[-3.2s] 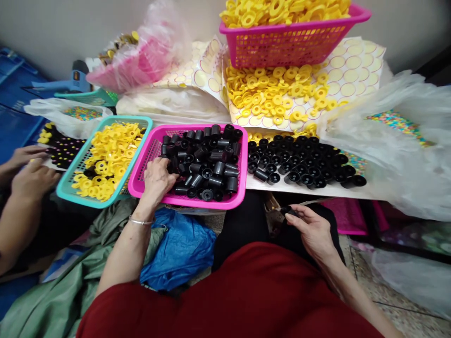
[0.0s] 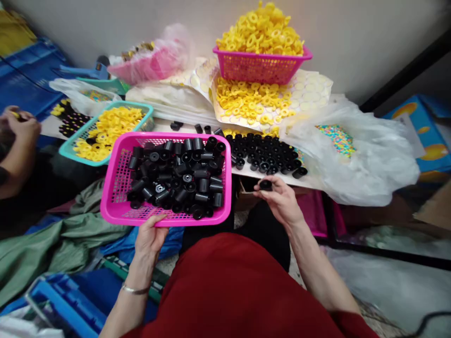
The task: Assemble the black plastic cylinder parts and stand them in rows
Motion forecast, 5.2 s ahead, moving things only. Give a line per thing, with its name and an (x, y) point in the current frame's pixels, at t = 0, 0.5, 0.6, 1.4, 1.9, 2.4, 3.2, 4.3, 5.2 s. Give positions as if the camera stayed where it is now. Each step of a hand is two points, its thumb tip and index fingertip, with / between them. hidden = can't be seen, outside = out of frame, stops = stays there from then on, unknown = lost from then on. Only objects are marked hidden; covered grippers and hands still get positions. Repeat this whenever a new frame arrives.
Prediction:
pink basket of black cylinders: (168, 178) (200, 206) (206, 208) (218, 201) stops
short black plastic cap: (266, 185) (274, 211) (279, 212) (286, 213) (269, 206) (234, 203) hidden (239, 204) (239, 198)
right hand: (261, 192)/(265, 181) (256, 217)/(268, 208) (262, 220)/(273, 212) (266, 213)/(278, 210) (260, 207)/(266, 199) (245, 205)/(228, 191) unknown

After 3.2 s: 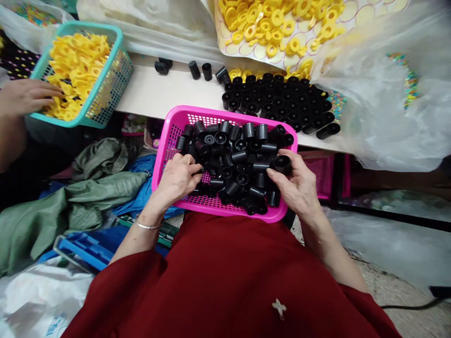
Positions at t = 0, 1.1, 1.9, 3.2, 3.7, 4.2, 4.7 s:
short black plastic cap: hidden (248, 170) (249, 163) (212, 94) stops
black plastic cylinder: (161, 68) (161, 68) (161, 68) hidden hidden hidden (163, 77)
left hand: (200, 172)/(200, 173) (237, 172)/(242, 165) (251, 168)/(262, 152) unknown

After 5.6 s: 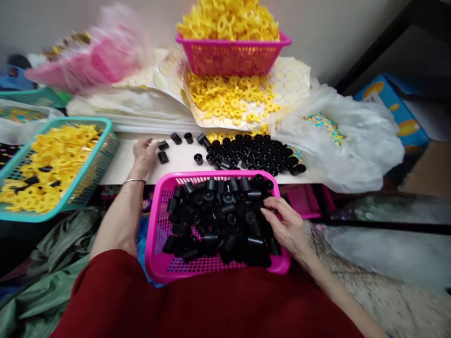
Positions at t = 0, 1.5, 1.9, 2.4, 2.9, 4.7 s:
black plastic cylinder: (163, 157) (224, 185) (231, 188) (232, 191) (227, 189) hidden
black plastic cylinder: hidden (238, 191) (246, 189) (252, 194) (251, 193) hidden
left hand: (158, 146)/(156, 142) (222, 193)/(222, 180) (233, 200)/(232, 183) (241, 202)/(237, 184) (237, 202)/(234, 183) (198, 146)/(203, 141)
right hand: (264, 209)/(263, 209) (235, 197)/(230, 183) (241, 197)/(240, 177) (246, 203)/(244, 188) (249, 204)/(247, 189) (246, 198)/(245, 196)

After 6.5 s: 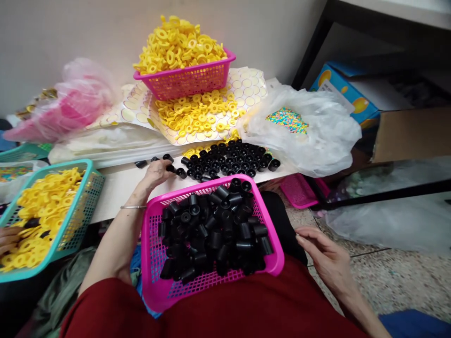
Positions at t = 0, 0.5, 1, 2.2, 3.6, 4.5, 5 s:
black plastic cylinder: hidden hidden hidden hidden hidden (203, 209) (201, 219)
black plastic cylinder: hidden hidden hidden hidden hidden (218, 227) (227, 214)
right hand: (299, 237)/(298, 237) (309, 247)/(307, 247) (289, 236)/(288, 236) (241, 222)/(236, 220) (234, 236)/(231, 236) (218, 234)/(212, 223) (226, 225)/(223, 207)

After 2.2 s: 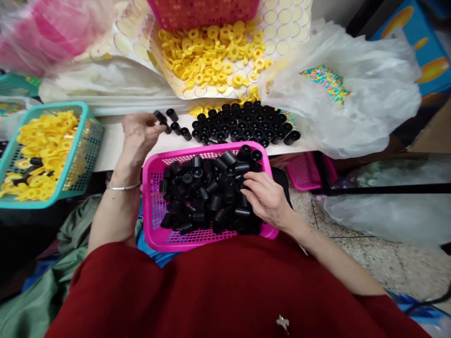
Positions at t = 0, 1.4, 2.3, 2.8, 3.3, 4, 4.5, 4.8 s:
black plastic cylinder: hidden hidden (204, 171) (201, 181) hidden hidden hidden hidden
black plastic cylinder: hidden hidden (219, 190) (230, 178) (236, 177) (235, 175) (241, 175) (239, 176)
right hand: (243, 189)/(238, 186) (233, 202)/(230, 201) (218, 196)/(213, 185) (228, 189)/(227, 172) (233, 186)/(234, 171) (235, 183)/(234, 169) stops

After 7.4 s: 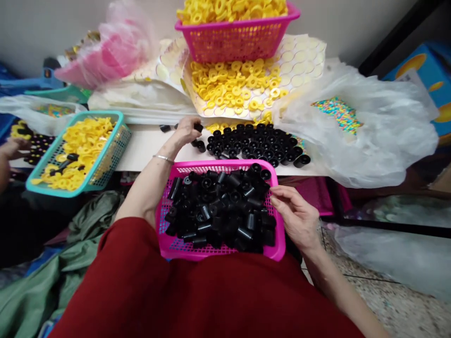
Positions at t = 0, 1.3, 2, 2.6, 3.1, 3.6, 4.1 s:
black plastic cylinder: (198, 127) (203, 138) stops
left hand: (199, 136)/(202, 128) (186, 200)/(185, 199) (187, 202)/(183, 193) (183, 206)/(187, 201) (198, 220)/(197, 212) (215, 224)/(214, 216) (212, 216)/(211, 210)
right hand: (272, 199)/(272, 195) (235, 219)/(237, 199) (248, 219)/(247, 198) (255, 215)/(251, 203) (252, 216)/(250, 202) (251, 216)/(248, 201) (250, 212)/(250, 198)

